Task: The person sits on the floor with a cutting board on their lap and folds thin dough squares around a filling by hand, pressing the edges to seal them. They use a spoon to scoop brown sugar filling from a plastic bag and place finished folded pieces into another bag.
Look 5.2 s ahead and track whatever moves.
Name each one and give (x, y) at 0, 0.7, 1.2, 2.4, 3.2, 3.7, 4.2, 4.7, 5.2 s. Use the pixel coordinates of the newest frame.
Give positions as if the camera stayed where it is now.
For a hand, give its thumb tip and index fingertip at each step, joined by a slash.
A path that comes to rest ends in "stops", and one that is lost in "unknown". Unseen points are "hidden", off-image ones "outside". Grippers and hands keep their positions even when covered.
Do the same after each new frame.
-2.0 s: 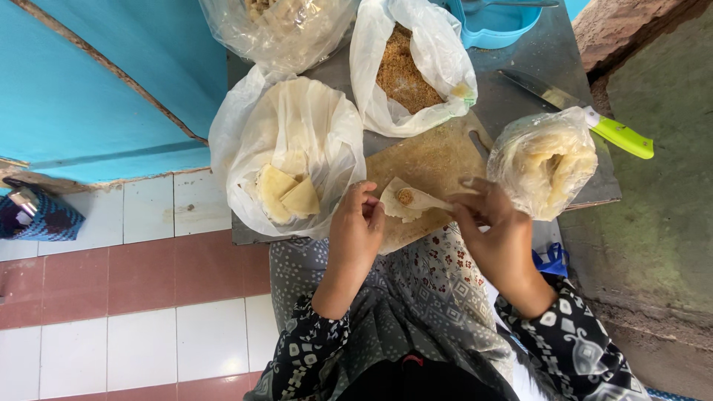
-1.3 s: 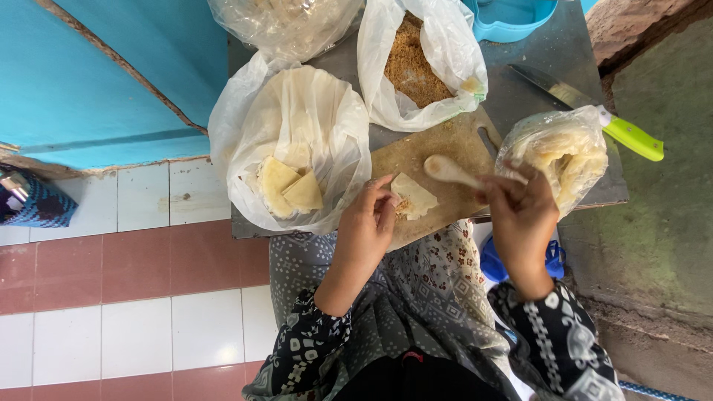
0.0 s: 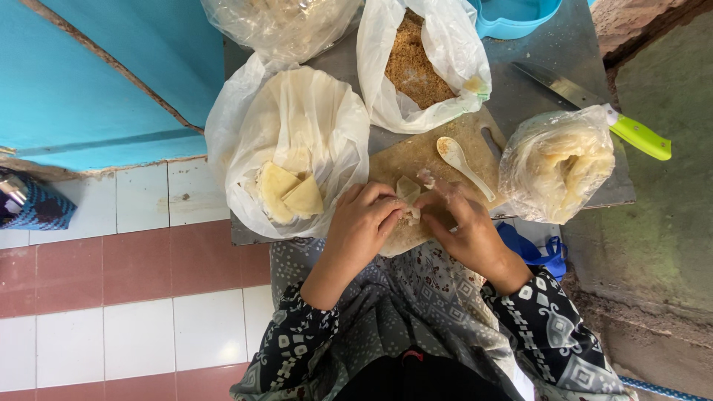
thin dough wrapper: (408, 200) (406, 192) (400, 190) (399, 189) (399, 180) (402, 170) hidden hidden hidden
thin dough wrapper: (303, 197) (303, 197) (303, 197) (303, 197) (303, 197) (303, 197) (303, 197) (316, 193) (326, 188)
left hand: (399, 213)/(400, 203) (405, 203)/(399, 199) (397, 210)/(394, 201) (388, 205)/(387, 190) (335, 194)/(310, 148) (281, 204)/(251, 170) (293, 209)/(284, 191) (317, 196)/(309, 183) (311, 177)/(316, 176)
right hand: (424, 218)/(422, 174) (414, 200)/(433, 175) (408, 199)/(413, 163) (410, 201)/(408, 167) (406, 197)/(408, 151) (411, 174)/(404, 143) outside (325, 176)/(325, 129) (371, 166)/(380, 100)

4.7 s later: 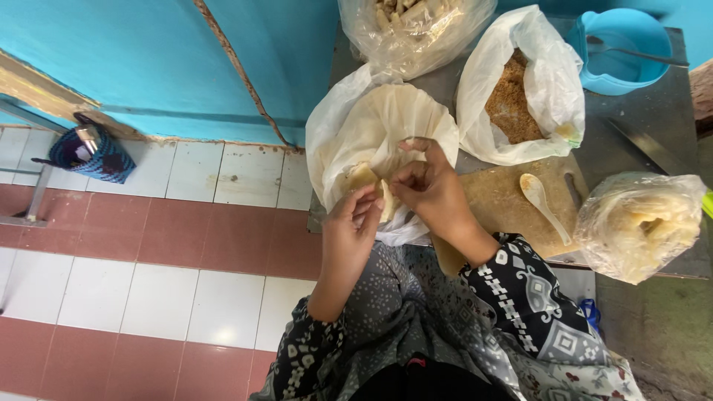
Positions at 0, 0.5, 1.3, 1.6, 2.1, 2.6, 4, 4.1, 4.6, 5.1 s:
white plastic spoon: (541, 204) (541, 204) (541, 204) (541, 204) (541, 204) (541, 204) (503, 110) (508, 110) (502, 211) (494, 228)
thin dough wrapper: (385, 199) (395, 197) (466, 208) (460, 217) (458, 220) (467, 223) stops
left hand: (380, 202)/(374, 188) (379, 183)/(382, 183) (439, 205)/(445, 194) (438, 201)/(441, 186) (431, 214)/(428, 190) (442, 218)/(439, 198) (441, 228)/(441, 208) (441, 228)/(441, 209) (439, 223)/(437, 199) (444, 221)/(443, 194)
right hand: (392, 185)/(402, 142) (442, 186)/(467, 127) (482, 215)/(513, 181) (621, 248)/(622, 218) (590, 252)/(574, 226) (505, 241)/(491, 202) (518, 113)/(543, 82) (527, 117)/(556, 93) (527, 216)/(553, 196) (485, 284)/(475, 260)

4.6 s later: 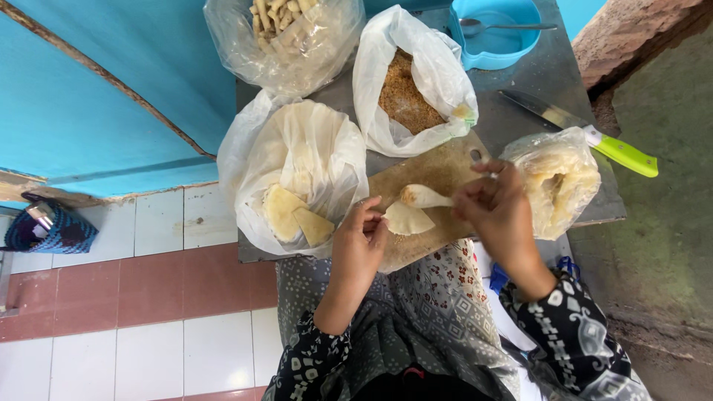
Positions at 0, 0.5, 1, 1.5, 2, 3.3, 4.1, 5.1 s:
white plastic spoon: (428, 197) (414, 217) (421, 213) (452, 173) stops
thin dough wrapper: (408, 219) (408, 216) (410, 215) (408, 215) (403, 216) (403, 214) (401, 207) (406, 198)
left hand: (385, 221)/(378, 199) (388, 219)/(381, 194) (399, 220)/(393, 194) (396, 226)/(393, 198) (400, 227)/(393, 195) (398, 215)/(393, 210) (395, 204)/(390, 200) (388, 194)/(371, 150)
right hand: (461, 196)/(479, 171) (435, 270)/(416, 250) (454, 252)/(446, 238) (427, 225)/(443, 183) (412, 218)/(423, 170) (407, 217)/(426, 199) (409, 211)/(419, 185) (417, 210)/(429, 168)

